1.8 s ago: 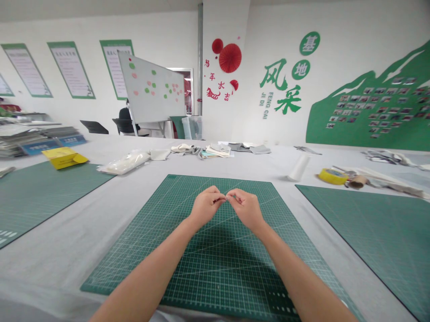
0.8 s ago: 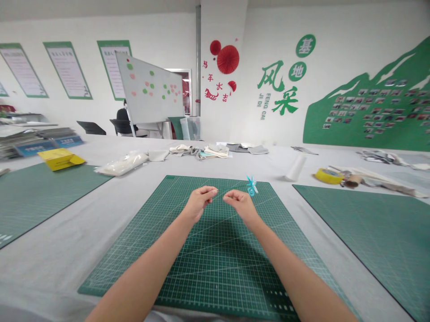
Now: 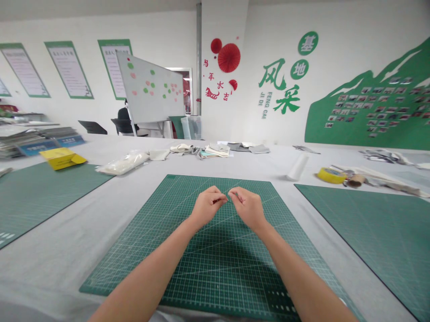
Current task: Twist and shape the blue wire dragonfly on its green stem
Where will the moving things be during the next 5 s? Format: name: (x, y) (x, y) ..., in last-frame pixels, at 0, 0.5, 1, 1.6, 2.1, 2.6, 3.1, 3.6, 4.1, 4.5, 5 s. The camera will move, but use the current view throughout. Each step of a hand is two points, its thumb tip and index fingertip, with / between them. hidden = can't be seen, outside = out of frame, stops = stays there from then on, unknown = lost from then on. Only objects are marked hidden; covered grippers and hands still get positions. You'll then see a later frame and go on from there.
blue wire dragonfly on green stem: (257, 209) (264, 229) (253, 186) (254, 200) (250, 222) (263, 213) (253, 192) (258, 208) (263, 227) (253, 190) (251, 198)
left hand: (226, 200)/(229, 203) (227, 205)/(228, 205) (219, 191)/(219, 191) (221, 196)/(223, 197) (226, 201)/(230, 204) (223, 198)/(225, 199) (218, 191)/(219, 192) (222, 197)/(225, 200) (226, 201)/(227, 202) (219, 191)/(220, 192) (219, 195)/(222, 196)
right hand: (233, 194)/(229, 198) (234, 197)/(234, 200) (223, 201)/(223, 204) (223, 200)/(220, 204) (234, 194)/(232, 197) (232, 196)/(233, 198) (220, 203)/(219, 206) (232, 194)/(228, 197) (233, 195)/(234, 199) (225, 200)/(224, 204) (223, 201)/(221, 206)

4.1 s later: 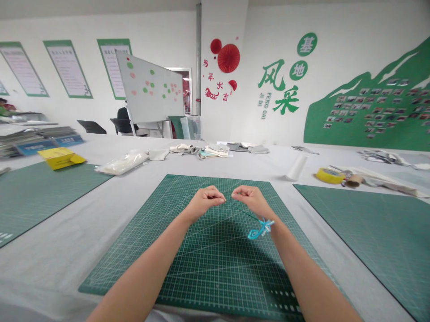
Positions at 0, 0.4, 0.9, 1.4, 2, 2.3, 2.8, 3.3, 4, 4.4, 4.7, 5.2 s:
blue wire dragonfly on green stem: (261, 226) (252, 190) (250, 198) (250, 224) (265, 227) (253, 191) (251, 198) (253, 230) (251, 190) (248, 197) (251, 210) (257, 236)
left hand: (225, 201)/(226, 202) (218, 191)/(219, 192) (218, 195)/(221, 196) (225, 201)/(229, 204) (225, 201)/(226, 202) (218, 191)/(219, 192) (218, 194)/(221, 196) (226, 203)/(229, 205) (218, 191)/(218, 191) (217, 193)/(219, 195) (223, 199)/(227, 201) (227, 205)/(229, 206)
right hand: (232, 195)/(233, 198) (224, 200)/(223, 204) (222, 201)/(220, 205) (233, 193)/(231, 196) (230, 199)/(232, 202) (221, 201)/(223, 205) (225, 199)/(220, 202) (232, 194)/(232, 198) (223, 200)/(224, 204) (222, 202)/(218, 207) (229, 196)/(225, 200) (233, 196)/(234, 200)

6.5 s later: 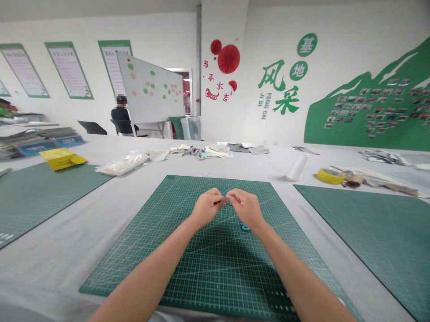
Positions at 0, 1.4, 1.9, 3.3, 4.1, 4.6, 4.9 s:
blue wire dragonfly on green stem: (245, 227) (253, 201) (252, 230) (250, 230) (256, 197) (253, 205) (245, 229)
left hand: (225, 201)/(228, 206) (220, 197)/(223, 198) (226, 205)/(230, 209) (225, 203)/(228, 208) (220, 195)/(221, 195) (220, 198)/(222, 200) (224, 202)/(226, 208)
right hand: (230, 196)/(228, 201) (223, 200)/(221, 204) (230, 198)/(231, 202) (229, 198)/(227, 202) (222, 202)/(223, 207) (222, 202)/(220, 207) (227, 199)/(224, 204)

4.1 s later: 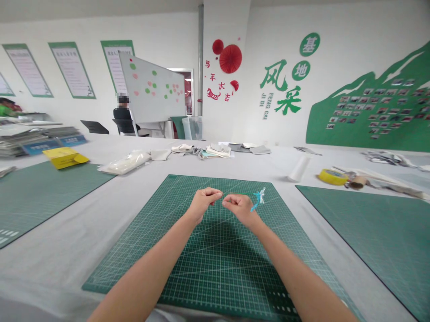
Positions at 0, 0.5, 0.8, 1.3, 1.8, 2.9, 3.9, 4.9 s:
blue wire dragonfly on green stem: (257, 198) (255, 205) (247, 229) (256, 237) (262, 217) (265, 216) (259, 193) (244, 182)
left hand: (222, 195)/(223, 195) (221, 198)/(224, 200) (226, 202)/(227, 208) (228, 208)/(229, 211) (224, 200)/(225, 201) (226, 199)/(226, 200) (223, 194)/(224, 193) (222, 202)/(231, 196)
right hand: (224, 202)/(224, 207) (223, 202)/(221, 207) (228, 199)/(225, 204) (232, 198)/(233, 203) (236, 192)/(238, 196) (232, 196)/(229, 194) (225, 195)/(224, 200) (228, 201)/(224, 203)

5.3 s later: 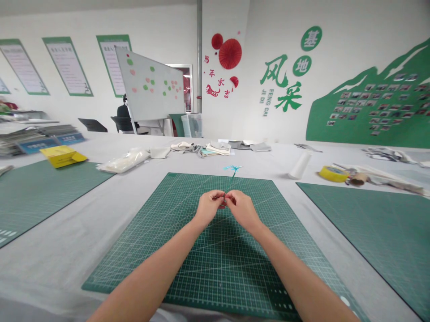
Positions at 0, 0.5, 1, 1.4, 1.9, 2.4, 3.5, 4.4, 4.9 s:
blue wire dragonfly on green stem: (234, 170) (232, 168) (234, 168) (245, 176) (242, 175) (234, 167) (236, 167) (239, 169) (242, 171)
left hand: (225, 199)/(228, 197) (226, 196)/(226, 195) (226, 194)/(226, 195) (232, 201)/(231, 201) (233, 203)/(233, 204) (229, 197)/(231, 198) (226, 195)/(228, 193) stops
right hand: (229, 199)/(226, 202) (230, 197)/(226, 200) (229, 197)/(227, 199) (238, 186)/(233, 183) (239, 185)/(236, 181) (227, 194)/(223, 191) (232, 195)/(231, 199) (241, 199)/(238, 202) (224, 200)/(220, 196)

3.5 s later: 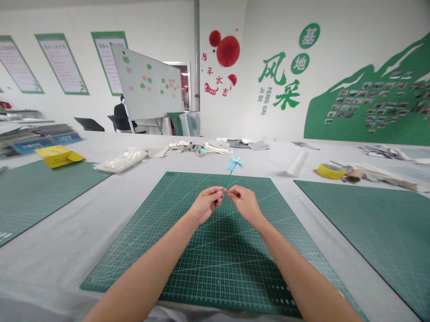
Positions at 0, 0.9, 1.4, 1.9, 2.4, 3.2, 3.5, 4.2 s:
blue wire dragonfly on green stem: (234, 165) (236, 168) (239, 170) (240, 169) (243, 170) (235, 163) (234, 161) (232, 161)
right hand: (230, 194)/(229, 198) (239, 198)/(236, 201) (222, 199)/(218, 194) (225, 193)/(225, 195) (227, 193)/(223, 195) (228, 192)/(226, 195) (231, 191)/(229, 193) (236, 192)/(234, 194)

